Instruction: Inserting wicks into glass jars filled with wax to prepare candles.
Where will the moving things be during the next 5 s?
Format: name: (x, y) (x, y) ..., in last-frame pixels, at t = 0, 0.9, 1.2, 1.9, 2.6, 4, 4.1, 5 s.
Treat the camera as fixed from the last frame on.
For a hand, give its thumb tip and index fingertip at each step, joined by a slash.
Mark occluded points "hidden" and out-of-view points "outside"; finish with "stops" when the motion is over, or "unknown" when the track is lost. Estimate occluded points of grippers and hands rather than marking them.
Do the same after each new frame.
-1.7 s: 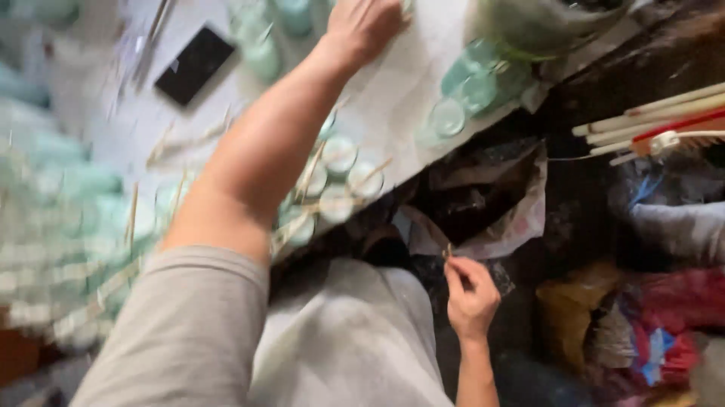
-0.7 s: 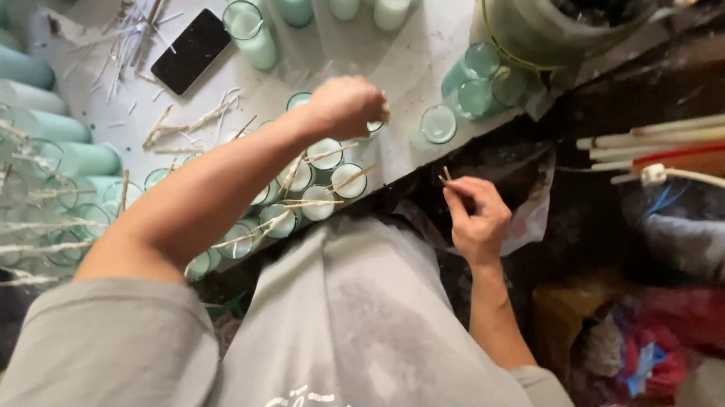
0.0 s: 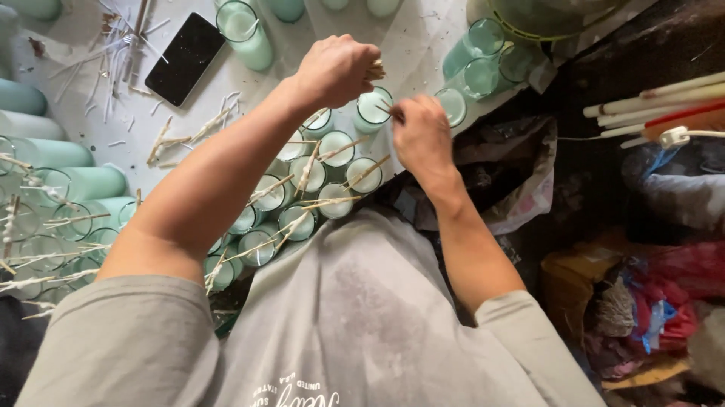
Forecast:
bundle of wooden sticks: (375, 69) (373, 64) (359, 41) (286, 29) (247, 32) (195, 4) (207, 3) outside
wooden wick holder stick: (386, 109) (374, 98) (369, 105) (346, 98) stops
wooden wick holder stick: hidden hidden hidden hidden hidden (236, 1) outside (303, 2)
left hand: (369, 89)/(363, 73) (370, 100)/(358, 84) (358, 83)/(345, 58) (327, 13)/(319, 20) outside/(255, 1) outside outside outside/(262, 19)
right hand: (396, 118)/(392, 115) (373, 98)/(377, 100) (385, 131)/(381, 121) (336, 95)/(351, 88) (301, 60)/(304, 54) (253, 7)/outside (256, 2)/outside (311, 14)/(296, 10)

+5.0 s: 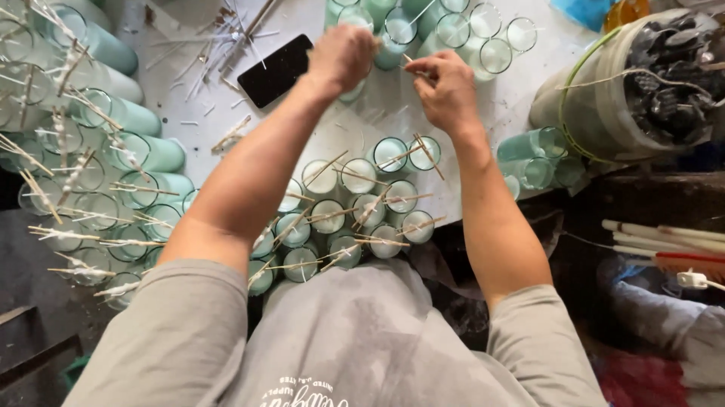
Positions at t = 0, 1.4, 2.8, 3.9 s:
bundle of wooden sticks: (372, 43) (325, 24) hidden hidden
pale green candle jar: (352, 86) (352, 86) (487, 161) (443, 193)
wooden wick holder stick: (412, 63) (337, 47) (525, 158) (446, 188)
left hand: (375, 40)/(365, 60) (335, 44)/(325, 19) (326, 73)/(316, 74) (414, 191)/(410, 193)
right hand: (415, 74)/(404, 67) (339, 45)/(349, 48) (499, 181)/(514, 183) (444, 195)/(443, 200)

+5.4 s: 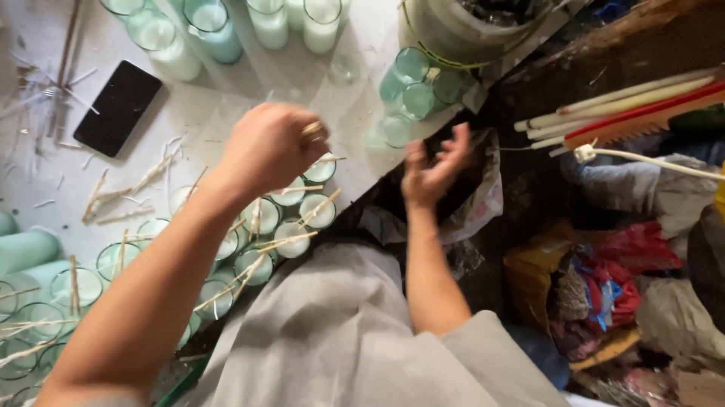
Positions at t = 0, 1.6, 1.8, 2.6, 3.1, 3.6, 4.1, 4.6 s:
bundle of wooden sticks: (314, 133) outside outside outside (147, 34) (150, 72) (199, 41) (229, 26)
blue candle jar: (212, 29) (212, 29) (212, 29) (212, 29) (212, 29) (212, 29) (214, 21) (227, 37)
wooden wick holder stick: hidden hidden hidden hidden outside (317, 11) (332, 60) (288, 43)
bunch of empty green glasses: (417, 84) outside outside outside stops
clear glass jar: (391, 132) outside outside outside stops
left hand: (319, 145)/(315, 143) outside outside outside outside/(184, 11) (191, 76)/(158, 91) (237, 46)/(226, 55) (272, 25)/(268, 21)
right hand: (411, 142)/(461, 130) outside outside outside (216, 20)/(212, 10) (335, 30)/(337, 25) (351, 82)/(353, 69) (304, 61)/(296, 47)

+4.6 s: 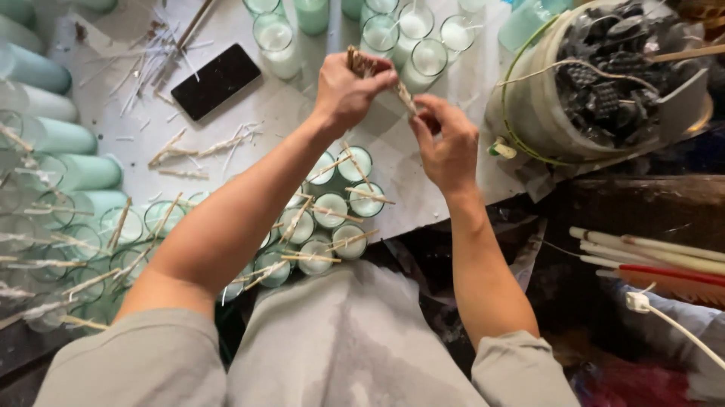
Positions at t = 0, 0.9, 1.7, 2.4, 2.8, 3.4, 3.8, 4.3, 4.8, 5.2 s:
bundle of wooden sticks: (359, 63) (355, 61) (338, 65) hidden hidden hidden (371, 100) (368, 105) (381, 93) (377, 98)
blue candle jar: (347, 62) (357, 94) (349, 100) (367, 94) (417, 215) (378, 222) (381, 229) stops
wooden wick holder stick: (406, 97) (384, 84) (351, 72) (386, 89) (427, 219) (384, 221) (388, 225) stops
wax-coated wooden stick: hidden hidden hidden hidden hidden hidden hidden (392, 129) (437, 108) (453, 99)
left hand: (397, 75)/(395, 70) (364, 72)/(352, 72) (347, 69)/(345, 77) unknown
right hand: (412, 116)/(411, 103) (409, 104)/(391, 91) (350, 76)/(352, 71) (380, 100)/(388, 107) (434, 222)/(436, 240) (400, 227)/(387, 229) (388, 143)/(396, 129) (399, 131)/(397, 134) (442, 129)/(448, 120) (463, 116)/(476, 110)

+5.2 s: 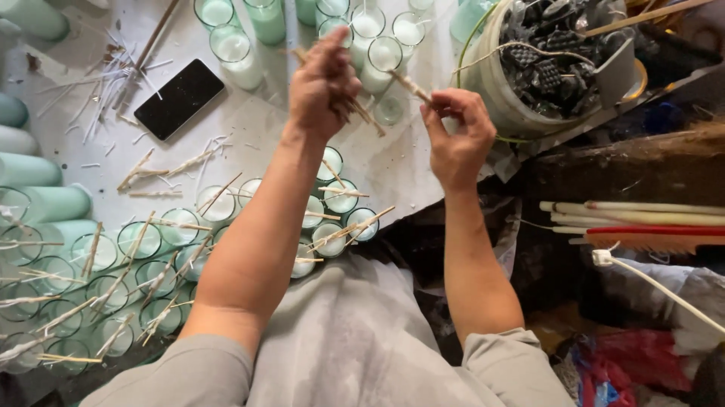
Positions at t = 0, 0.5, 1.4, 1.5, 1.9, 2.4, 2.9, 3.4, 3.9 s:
bundle of wooden sticks: (342, 96) (363, 101) (366, 124) (368, 132) (356, 134) (351, 146) (360, 152) (330, 130) (324, 120)
wax-coated wooden stick: (412, 88) (409, 70) (457, 159) (459, 167) (450, 181) (433, 181) (440, 183) hidden hidden
left hand: (338, 38)/(346, 29) (358, 44)/(359, 68) (425, 152)/(421, 143) (425, 161)/(422, 154) (419, 177)/(411, 153) (428, 194)/(420, 149) (416, 161)/(411, 139) (333, 84)/(347, 84) (372, 132)/(356, 123)
right hand: (423, 103)/(434, 96) (402, 97)/(410, 108) (459, 173)/(474, 159) (460, 181)/(475, 162) (449, 190)/(468, 180) (441, 209)/(468, 207) (435, 203)/(453, 200) (408, 152)/(406, 136) (405, 157)/(405, 151)

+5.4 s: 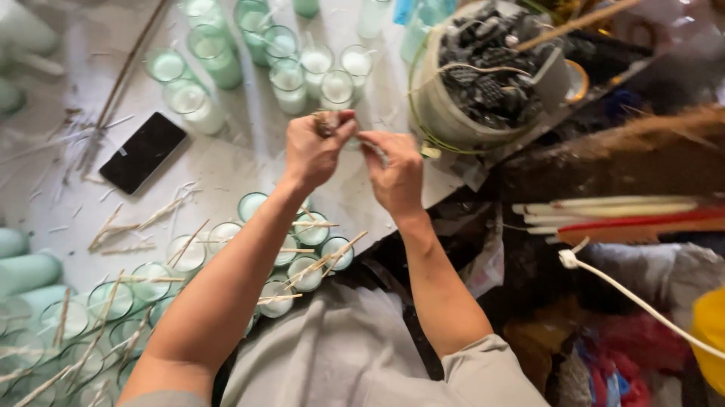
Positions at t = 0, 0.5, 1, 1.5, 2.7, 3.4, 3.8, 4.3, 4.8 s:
bundle of wooden sticks: (325, 122) (334, 107) (309, 115) (300, 125) (290, 110) (237, 130) (158, 127) (147, 134) (196, 154)
white candle jar: (336, 90) (340, 96) (321, 149) (321, 149) (321, 149) (313, 184) (305, 185) stops
wooden wick holder stick: (367, 142) (381, 160) (368, 155) (335, 142) (316, 136) (307, 179) stops
wax-coated wooden stick: hidden hidden hidden hidden hidden hidden (225, 149) (232, 130) (343, 127)
left hand: (355, 125)/(352, 117) (344, 108)/(344, 109) (324, 130)/(308, 129) (309, 135)/(301, 137) (308, 135)/(294, 125) (245, 94)/(259, 92) (160, 89)/(179, 96) (200, 117)/(196, 114) (175, 104)/(212, 101)
right hand: (362, 144)/(357, 136) (386, 170)/(386, 165) (373, 163)/(371, 159) (342, 147)/(337, 143) (318, 133)/(317, 130) (304, 184)/(313, 183) (253, 160)/(256, 156) (253, 144)/(252, 136) (369, 138)/(358, 161)

